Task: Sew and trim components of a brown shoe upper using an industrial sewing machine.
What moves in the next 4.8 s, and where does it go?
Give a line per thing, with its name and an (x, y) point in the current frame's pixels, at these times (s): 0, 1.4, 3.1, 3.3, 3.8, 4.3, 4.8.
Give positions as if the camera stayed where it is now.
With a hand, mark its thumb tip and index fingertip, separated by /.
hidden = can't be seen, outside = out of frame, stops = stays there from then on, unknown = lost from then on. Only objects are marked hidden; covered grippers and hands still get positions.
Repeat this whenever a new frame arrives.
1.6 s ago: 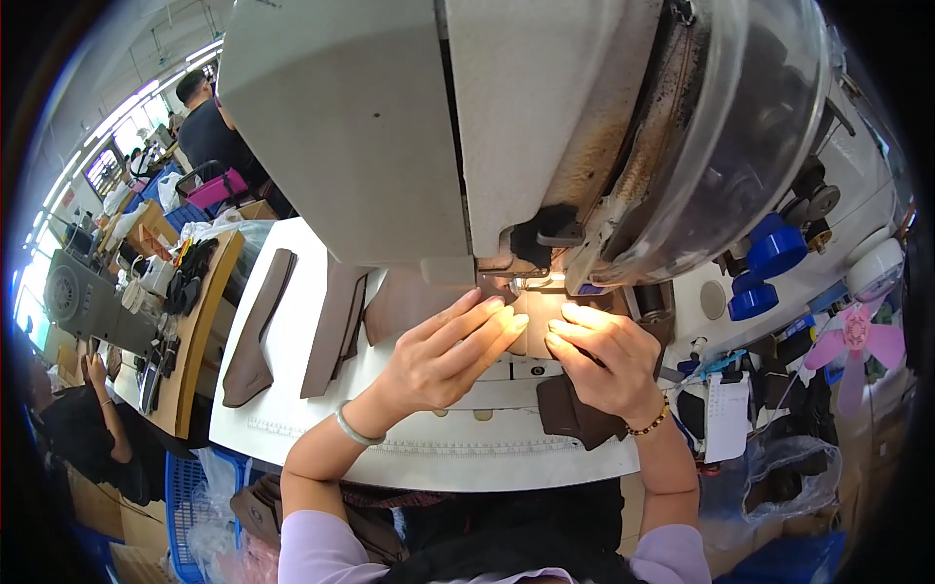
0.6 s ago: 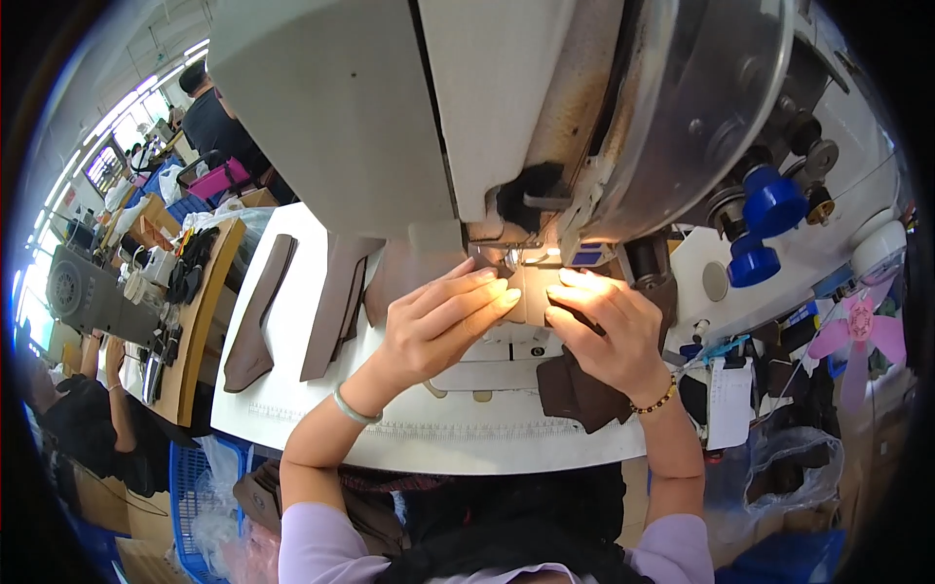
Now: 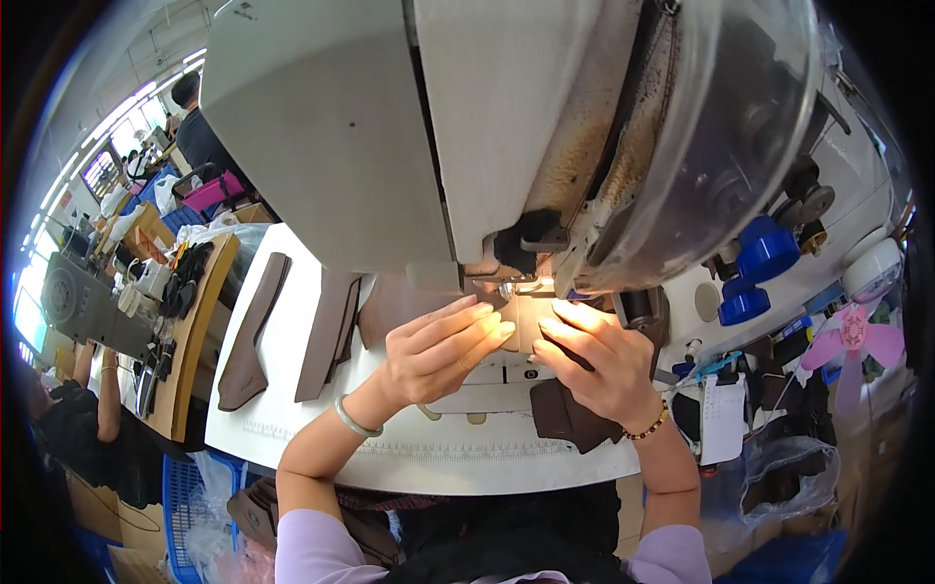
stitched brown leather shoe upper: (523, 315) (518, 307) (493, 292) (497, 293) (467, 257) (349, 388) (476, 492)
left hand: (477, 338)/(500, 327) (481, 327)/(491, 312) (472, 306)/(476, 294) (473, 310)/(478, 297) (440, 229)/(474, 236) (346, 442)/(340, 406) (461, 519)/(458, 495)
right hand: (548, 358)/(540, 348) (542, 331)/(549, 316) (558, 312)/(564, 302) (554, 312)/(562, 304) (570, 290)/(569, 281) (503, 495)/(463, 453) (555, 513)/(558, 490)

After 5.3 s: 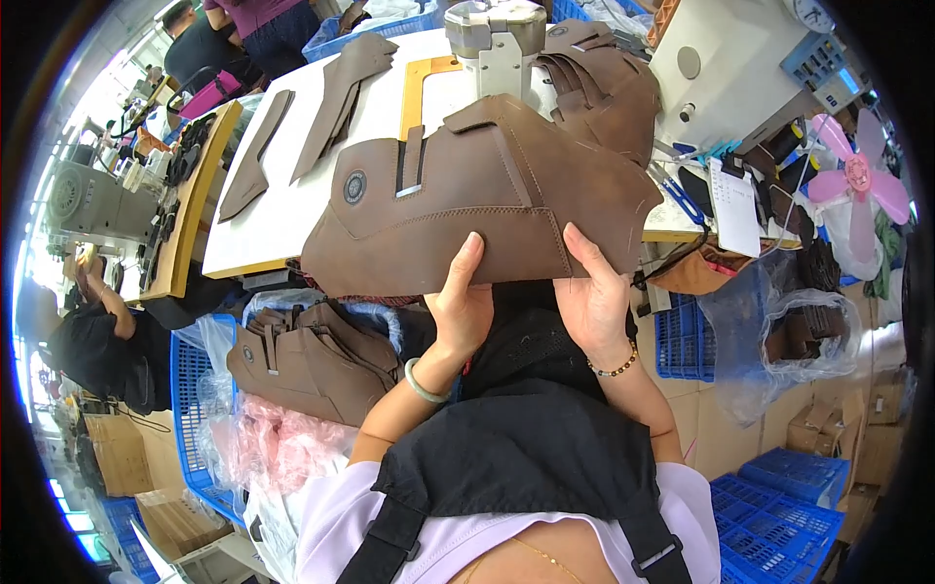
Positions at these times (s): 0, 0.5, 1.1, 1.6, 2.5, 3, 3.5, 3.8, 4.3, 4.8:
stitched brown leather shoe upper: (482, 201) (484, 206) (477, 203) (507, 163) (475, 139) (502, 150) (478, 151) (451, 146) (420, 164) (409, 186)
left hand: (468, 241)/(464, 216) (465, 244)/(482, 222) (465, 248)/(488, 227) (416, 219)/(437, 189) (405, 203)/(427, 171) (435, 202)/(461, 177) (421, 205)/(455, 175) (414, 213)/(423, 178) (393, 220)/(384, 192) (373, 225)/(366, 204)
right hand: (576, 233)/(582, 196) (564, 233)/(571, 197) (558, 241)/(568, 203) (576, 216)/(574, 181) (610, 187)/(576, 157) (586, 184)/(555, 160) (580, 184)/(550, 163) (588, 186)/(556, 164) (574, 186)/(540, 164) (563, 188)/(535, 167)

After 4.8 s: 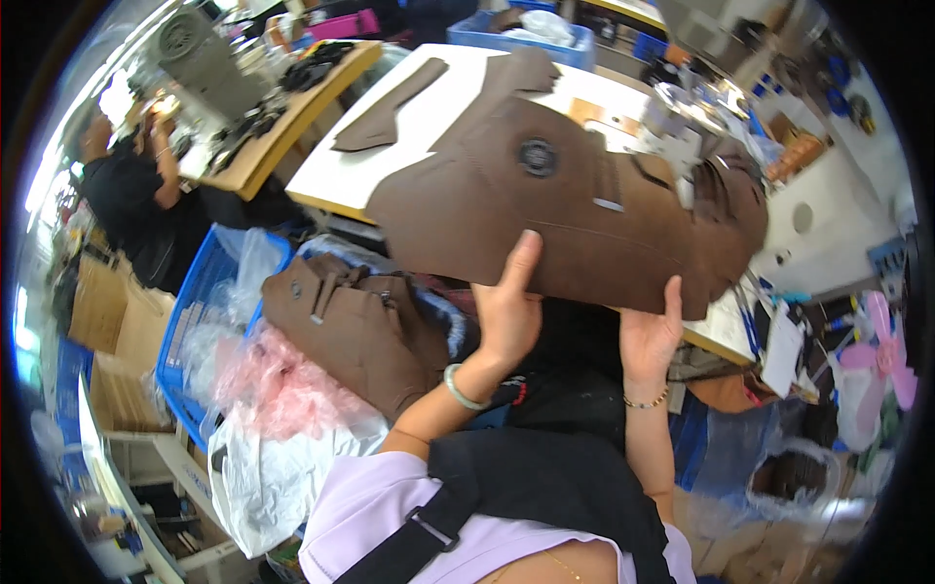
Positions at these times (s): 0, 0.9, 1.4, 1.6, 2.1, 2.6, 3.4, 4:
stitched brown leather shoe upper: (541, 212) (555, 219) (331, 329) (349, 337) (405, 323) stops
long curved brown leather strip: (500, 82) (500, 82) (500, 82) (500, 82) (500, 82) (497, 95) (553, 191) (524, 143)
brown leather panel with round badge: (733, 207) (733, 207) (733, 207) (733, 207) (733, 207) (723, 229) (745, 226) (705, 227)
left hand: (529, 239)/(521, 214) (482, 230)/(489, 211) (263, 295)/(276, 292) (290, 315)/(289, 330) (399, 137)/(399, 128) (512, 101)/(505, 79) (578, 143)/(576, 93) (516, 74)/(522, 64)
right hand: (679, 282)/(662, 252) (631, 312)/(655, 267) (690, 378)/(640, 328) (680, 339)/(642, 314) (688, 244)/(672, 237) (761, 193)/(760, 188) (770, 139)/(778, 142) (728, 180)/(727, 182)

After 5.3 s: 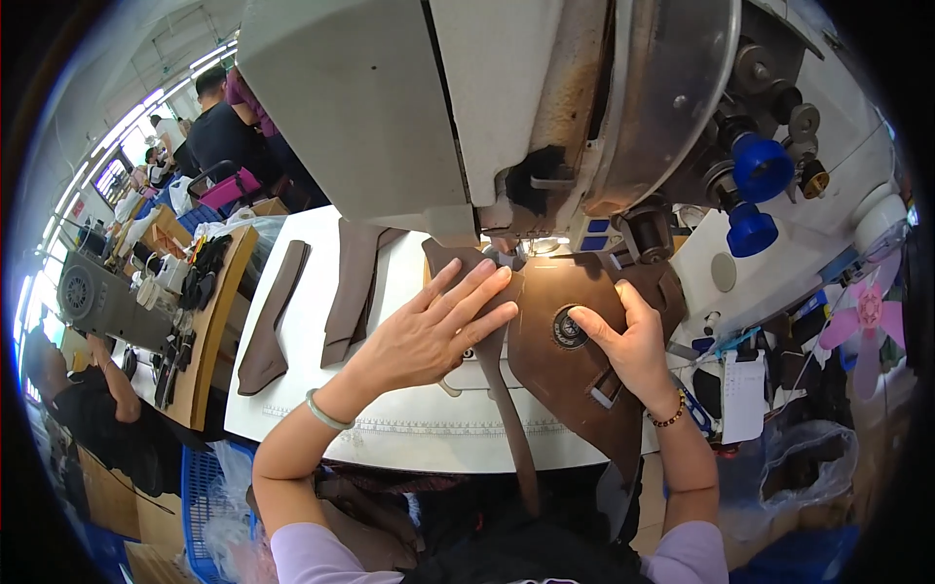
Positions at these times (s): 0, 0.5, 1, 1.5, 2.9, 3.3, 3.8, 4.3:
long curved brown leather strip: (489, 358) (518, 400) (519, 401) (520, 397) (516, 391) (517, 386) (515, 388) (531, 386)
left hand: (458, 344)/(508, 296) (494, 363)/(522, 315) (489, 370)/(525, 316) (490, 376)/(528, 308) (491, 378)/(526, 306) (491, 369)/(525, 302) (476, 371)/(523, 300) (496, 370)/(537, 316)
right hand: (573, 310)/(606, 313) (577, 307)/(612, 316) (588, 313)/(594, 308) (597, 298)/(592, 292) (597, 302)/(593, 283) (597, 297)/(594, 281) (593, 293)/(593, 281) (601, 342)/(570, 300)

